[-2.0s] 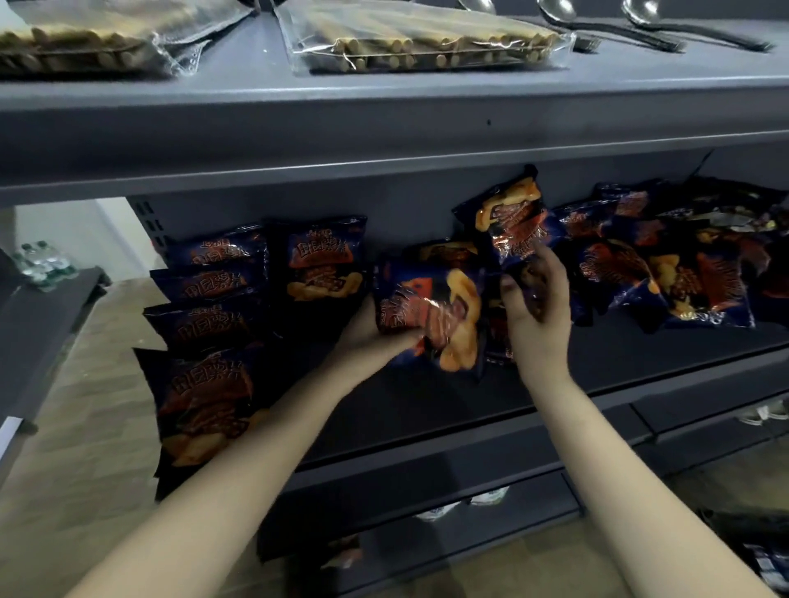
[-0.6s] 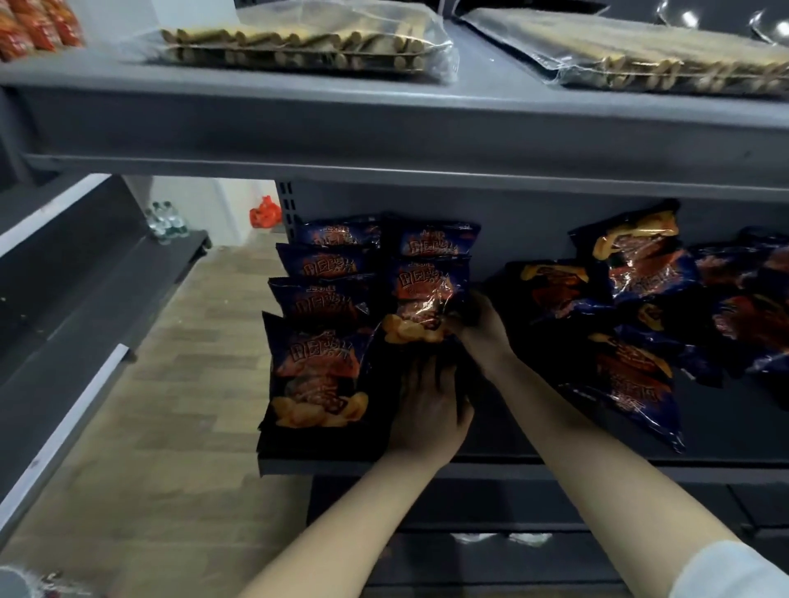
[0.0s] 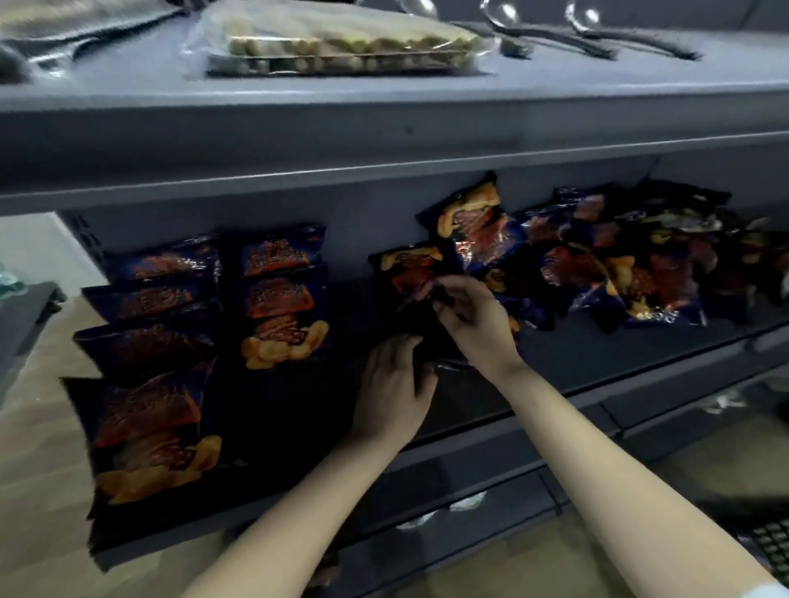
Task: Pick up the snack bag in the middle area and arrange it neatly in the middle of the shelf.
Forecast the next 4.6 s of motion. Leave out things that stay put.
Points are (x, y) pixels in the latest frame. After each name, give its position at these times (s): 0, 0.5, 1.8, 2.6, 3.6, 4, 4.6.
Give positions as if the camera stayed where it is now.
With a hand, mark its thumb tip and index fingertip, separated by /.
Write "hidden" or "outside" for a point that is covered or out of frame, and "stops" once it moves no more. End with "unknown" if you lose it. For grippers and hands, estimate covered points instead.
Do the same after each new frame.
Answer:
blue and orange snack bag: (475, 339) (499, 337) (343, 334) (347, 349) (289, 341) (288, 340) (294, 336)
left hand: (428, 365)/(419, 341) (476, 335)/(446, 307) (239, 309)/(227, 288) (351, 373)/(297, 321) (344, 404)/(292, 353) (330, 420)/(293, 355) (363, 380)/(353, 313)
right hand: (437, 307)/(435, 283) (503, 354)/(507, 326) (374, 310)/(380, 289) (366, 370)/(364, 343) (329, 361)/(357, 318) (335, 362)/(360, 319) (401, 332)/(413, 304)

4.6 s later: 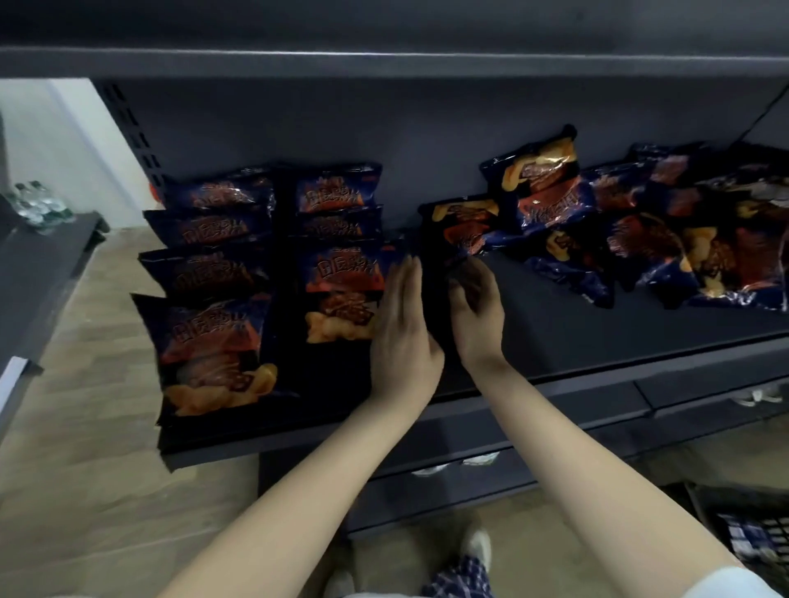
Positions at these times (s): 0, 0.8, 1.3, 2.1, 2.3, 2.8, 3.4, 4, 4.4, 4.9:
blue and orange snack bag: (464, 226) (463, 227) (466, 240) (408, 386) (391, 341) (445, 322) (377, 339) (367, 310) (369, 319) (372, 323)
left hand: (413, 328)/(411, 259) (473, 218)/(454, 227) (458, 233)/(453, 228) (429, 398)/(377, 334) (398, 340)/(374, 314) (383, 354)/(339, 325) (375, 392)/(307, 329) (382, 348)/(314, 303) (366, 364)/(313, 303) (215, 383)/(111, 356)
right hand: (452, 285)/(466, 257) (507, 245)/(502, 225) (491, 233)/(491, 217) (410, 390)/(402, 314) (463, 313)/(496, 266) (435, 367)/(443, 335) (380, 356)/(428, 292) (365, 347)/(405, 276) (387, 348)/(443, 280) (245, 402)/(259, 325)

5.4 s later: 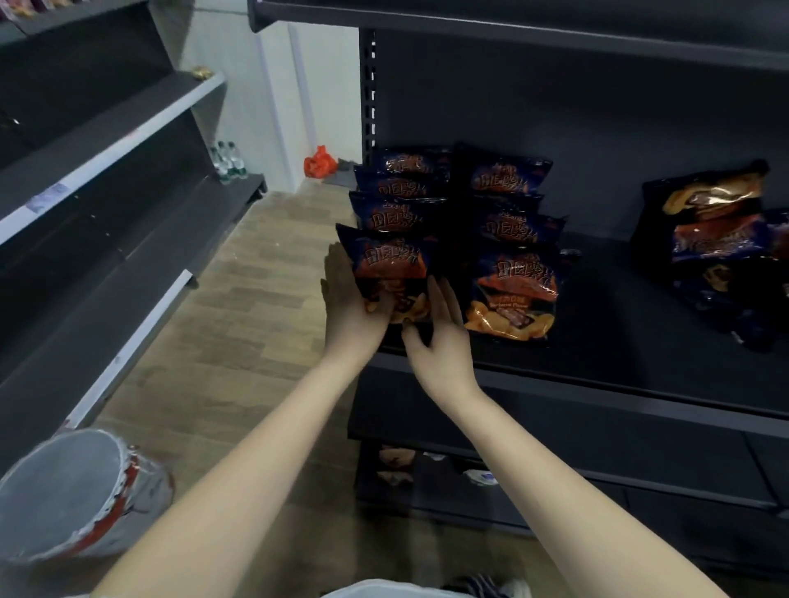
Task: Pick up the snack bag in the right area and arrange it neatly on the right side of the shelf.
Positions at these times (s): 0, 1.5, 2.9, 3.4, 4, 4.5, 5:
blue and orange snack bag: hidden outside (757, 282) (714, 208) (606, 213) (602, 212) (643, 197)
left hand: (386, 288)/(342, 236) outside (682, 268)/(677, 245) (641, 306)/(603, 277) (634, 326)/(615, 298) (642, 325)/(614, 299) (680, 285)/(680, 233)
right hand: (407, 321)/(430, 272) outside (709, 294)/(696, 256) (675, 228)/(673, 209) (590, 234)/(586, 212) (594, 225)/(612, 212) (760, 249)/(769, 214)

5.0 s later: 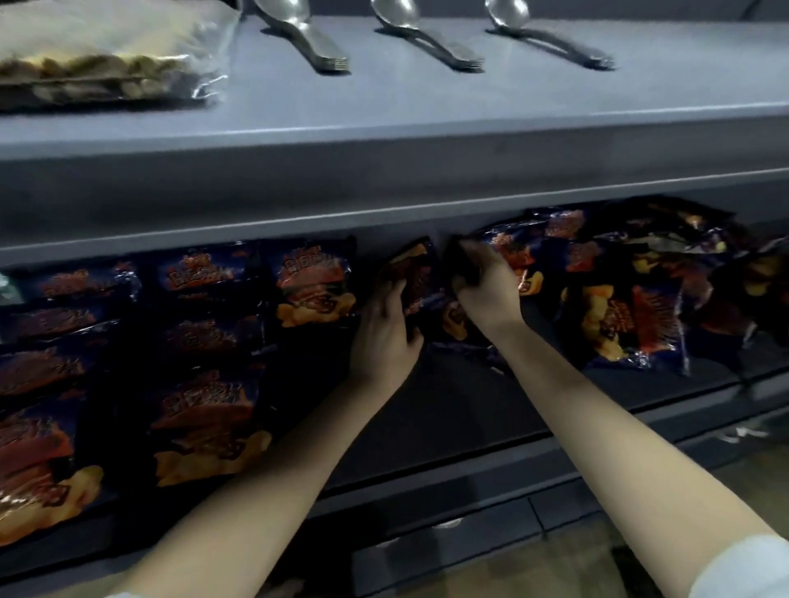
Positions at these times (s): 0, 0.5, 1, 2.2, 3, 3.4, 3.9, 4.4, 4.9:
blue and orange snack bag: (413, 275) (449, 277) (441, 290) (381, 312) (326, 314) (319, 316) (316, 304) stops
blue and orange snack bag: (466, 327) (466, 327) (466, 327) (466, 327) (466, 327) (466, 327) (466, 327) (505, 331) (505, 331)
left hand: (416, 330)/(398, 280) (451, 292)/(457, 259) (409, 278)/(426, 272) (372, 369)/(336, 321) (383, 418)/(377, 387) (383, 411)/(379, 389) (462, 334)/(444, 292) (502, 343)/(490, 310) (498, 349)/(486, 315)
right hand: (464, 278)/(462, 243) (522, 312)/(517, 283) (483, 270)/(473, 262) (391, 317)/(411, 292) (337, 322)/(356, 277) (330, 325)/(378, 277) (481, 302)/(483, 267) (503, 343)/(506, 310) (502, 346)/(505, 311)

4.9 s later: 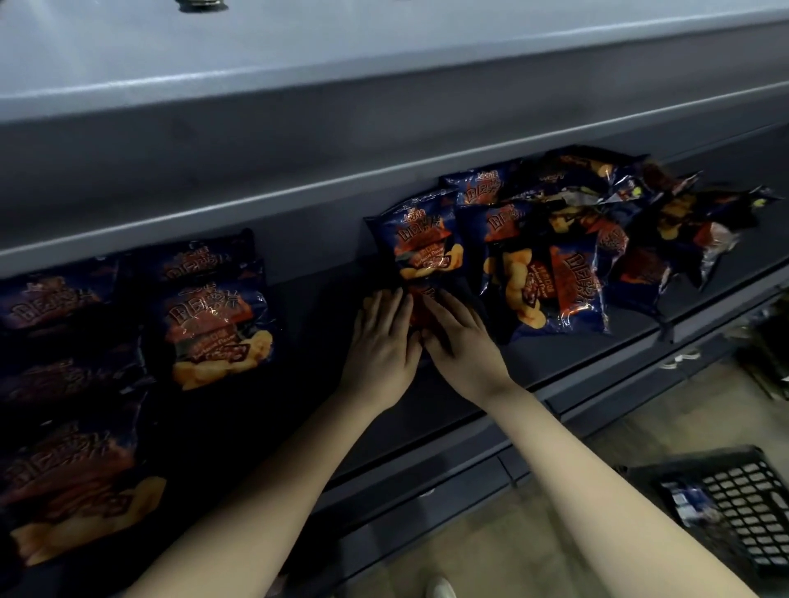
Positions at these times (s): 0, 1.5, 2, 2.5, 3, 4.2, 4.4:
blue and orange snack bag: (422, 314) (298, 364) (270, 309) (223, 352) (221, 358) (213, 367) (213, 367)
left hand: (418, 335)/(406, 297) (289, 359)/(258, 326) (282, 437)/(223, 385) (288, 477)/(281, 450) (286, 479)/(282, 450) (532, 267)/(507, 241) (535, 257)/(502, 234)
right hand: (424, 329)/(424, 291) (331, 385)/(322, 347) (300, 337)/(298, 305) (256, 382)/(269, 340) (265, 385)/(270, 340) (600, 251)/(615, 223) (588, 263)/(596, 229)

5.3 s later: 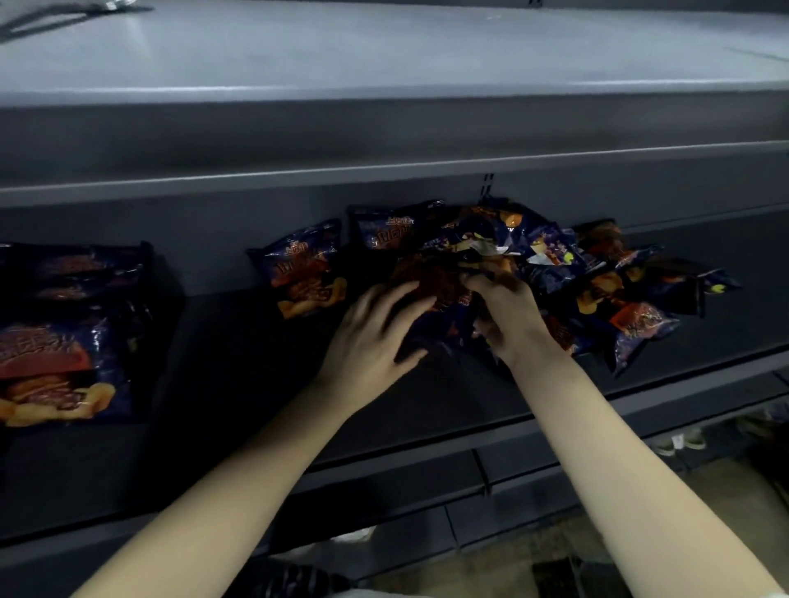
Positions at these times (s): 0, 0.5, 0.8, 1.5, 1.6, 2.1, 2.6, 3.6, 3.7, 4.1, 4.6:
blue and orange snack bag: (438, 311) (370, 292) (312, 324) (160, 359) (160, 350) (123, 312) (134, 350) (89, 430) (94, 421) (89, 406) (88, 401)
left hand: (429, 350)/(425, 294) (353, 295)/(340, 265) (272, 324)/(258, 295) (84, 411)/(63, 344) (78, 395)/(55, 333) (42, 344)/(65, 334) outside (24, 501)/outside (40, 508)/(32, 443) (52, 495)/(47, 427) (47, 492)/(42, 425)
right hand: (461, 278)/(462, 265) (408, 287)/(405, 262) (318, 333)/(324, 302) (164, 303)/(151, 318) (187, 281)/(162, 301) (97, 378)/(164, 317) (134, 367)/(128, 303) (64, 474)/(60, 417) (53, 469)/(62, 411) (57, 446)/(115, 354) (64, 440)/(126, 371)

